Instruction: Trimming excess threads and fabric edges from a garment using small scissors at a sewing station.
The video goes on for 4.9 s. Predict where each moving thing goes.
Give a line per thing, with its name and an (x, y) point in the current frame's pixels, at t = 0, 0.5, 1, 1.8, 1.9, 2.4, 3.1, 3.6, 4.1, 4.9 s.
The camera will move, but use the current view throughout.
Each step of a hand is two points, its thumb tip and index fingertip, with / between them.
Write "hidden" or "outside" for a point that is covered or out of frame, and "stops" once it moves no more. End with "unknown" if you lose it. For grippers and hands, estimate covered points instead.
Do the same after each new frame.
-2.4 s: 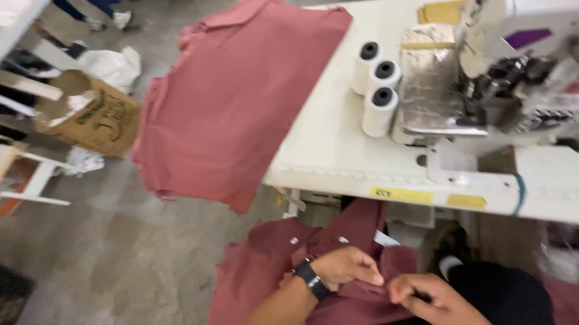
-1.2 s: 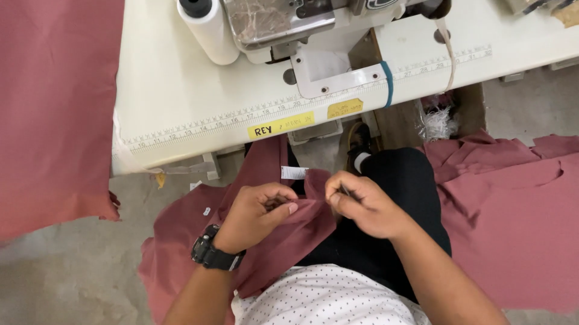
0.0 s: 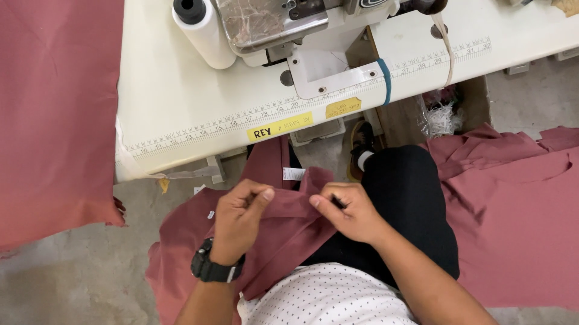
dusty pink garment with white care label: (276, 239) (275, 234) (276, 234) (282, 239) (285, 237) (284, 232) (295, 238) stops
small dark thread snips: (337, 201) (349, 163) (305, 180) (327, 189) (336, 191) (347, 191) (325, 200) (324, 201) (332, 204) (326, 203)
left hand: (269, 189)/(275, 190) (260, 187)/(266, 186) (256, 199)/(260, 200) (290, 201)/(294, 180) (298, 200)/(295, 199) (288, 199)/(273, 219) (303, 202)/(309, 190) (304, 202)/(313, 190) (303, 202)/(311, 194) (299, 202)/(302, 192)
right hand: (313, 198)/(324, 214) (341, 165)/(345, 154) (292, 193)/(280, 194) (305, 201)/(304, 203) (312, 200)/(307, 202) (318, 194)/(324, 204) (323, 209)/(322, 179) (321, 210)/(320, 180) (318, 214)/(316, 184) (317, 211)/(320, 181)

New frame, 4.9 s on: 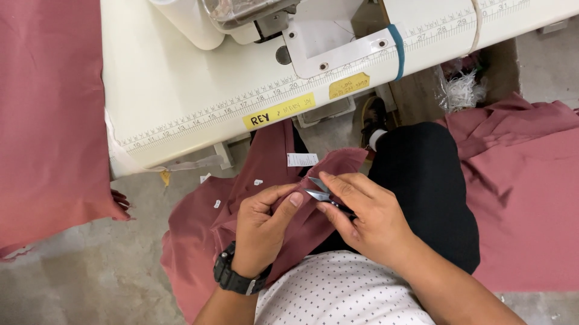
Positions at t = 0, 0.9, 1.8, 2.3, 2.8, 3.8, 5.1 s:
small dark thread snips: (329, 197) (331, 198) (330, 198) (329, 198) (330, 196) (330, 196) (344, 191)

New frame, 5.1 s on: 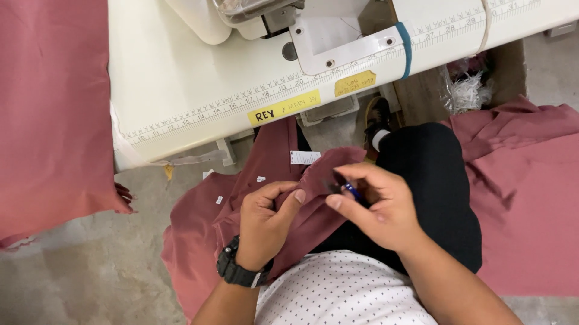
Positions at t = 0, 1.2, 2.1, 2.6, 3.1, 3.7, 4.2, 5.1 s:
small dark thread snips: (347, 190) (333, 193) (332, 194) (332, 195) (333, 197) (353, 190) (346, 195) (366, 177)
left hand: (300, 192)/(305, 189) (301, 193)/(310, 185) (300, 193)/(310, 186) (299, 194)/(307, 191) (302, 196)/(309, 196) (310, 196)/(313, 194) (308, 195)/(311, 203) (305, 193)/(313, 194)
right hand: (330, 200)/(336, 175) (322, 201)/(325, 176) (319, 202)/(322, 178) (316, 203)/(319, 180) (317, 207)/(322, 183) (319, 198)/(315, 175) (316, 185)/(322, 186) (345, 168)/(336, 171)

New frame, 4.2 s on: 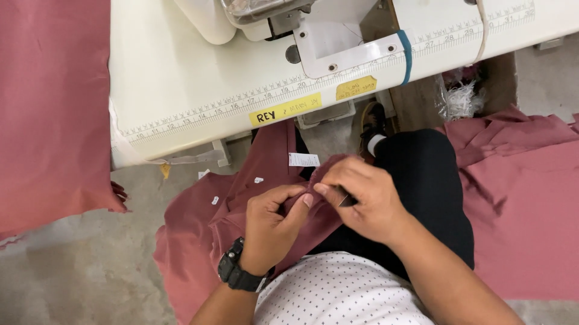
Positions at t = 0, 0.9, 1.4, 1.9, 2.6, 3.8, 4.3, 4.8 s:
small dark thread snips: (346, 197) (365, 180) (347, 170) (351, 167) (344, 198) (358, 195) (358, 190) (345, 204)
left hand: (308, 196)/(311, 204) (304, 194)/(313, 195) (307, 203)/(315, 198) (307, 200)/(315, 196) (302, 194)/(315, 198) (322, 201)/(320, 207) (309, 194)/(307, 197) (314, 201)/(297, 205)
right hand: (316, 186)/(322, 188) (345, 171)/(336, 173) (329, 181)/(311, 174) (333, 182)/(334, 185) (319, 208)/(319, 215) (331, 203)/(330, 205) (341, 192)/(337, 195) (327, 198)/(344, 209)

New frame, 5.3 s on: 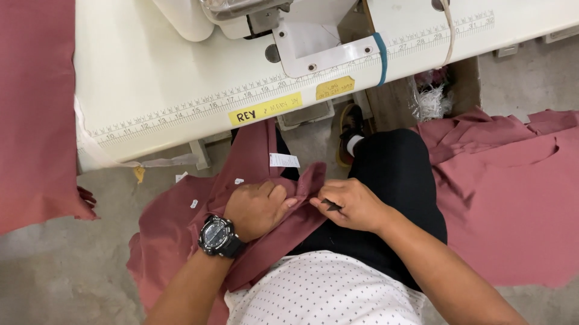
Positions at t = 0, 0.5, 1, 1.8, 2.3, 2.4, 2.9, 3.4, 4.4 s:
dusty pink garment with white care label: (280, 237) (279, 234) (277, 231) (268, 229) (275, 229) (276, 229) (278, 231) stops
small dark thread snips: (331, 205) (341, 195) (343, 167) (324, 175) (314, 183) (314, 189) (313, 189) (316, 191) (314, 197)
left hand: (295, 201)/(274, 202) (280, 198)/(264, 201) (276, 198)/(284, 195) (280, 184)/(273, 198) (288, 186)/(293, 180) stops
right hand: (313, 199)/(327, 210) (321, 192)/(333, 201) (322, 173)/(321, 143) (300, 184)/(302, 187) (312, 191)/(308, 162) (308, 198)/(304, 170) (307, 196)/(305, 170) (306, 195)/(305, 171) (303, 200)/(304, 178)

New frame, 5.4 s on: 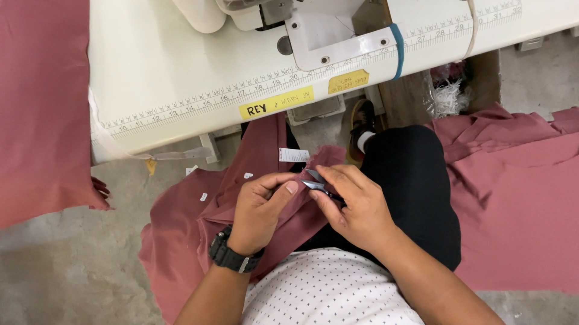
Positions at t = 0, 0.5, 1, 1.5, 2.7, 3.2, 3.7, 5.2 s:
dusty pink garment with white care label: (286, 227) (287, 228) (288, 229) (290, 230) (300, 230) (301, 230) (294, 230) (286, 229)
small dark thread snips: (324, 187) (325, 188) (327, 189) (327, 190) (337, 180) (332, 183) (346, 179) (363, 181)
left hand: (294, 181)/(302, 175) (296, 182)/(303, 176) (297, 185)/(305, 180) (301, 187)/(303, 183) (308, 190)/(309, 188) (305, 194)/(307, 188) (303, 185)/(306, 189) (291, 193)/(293, 191)
right hand: (313, 190)/(315, 168) (313, 191)/(316, 170) (314, 193)/(317, 171) (313, 194)/(318, 174) (312, 175)/(312, 177) (327, 185)/(327, 176) (320, 185)/(321, 191) (341, 180)/(338, 180)

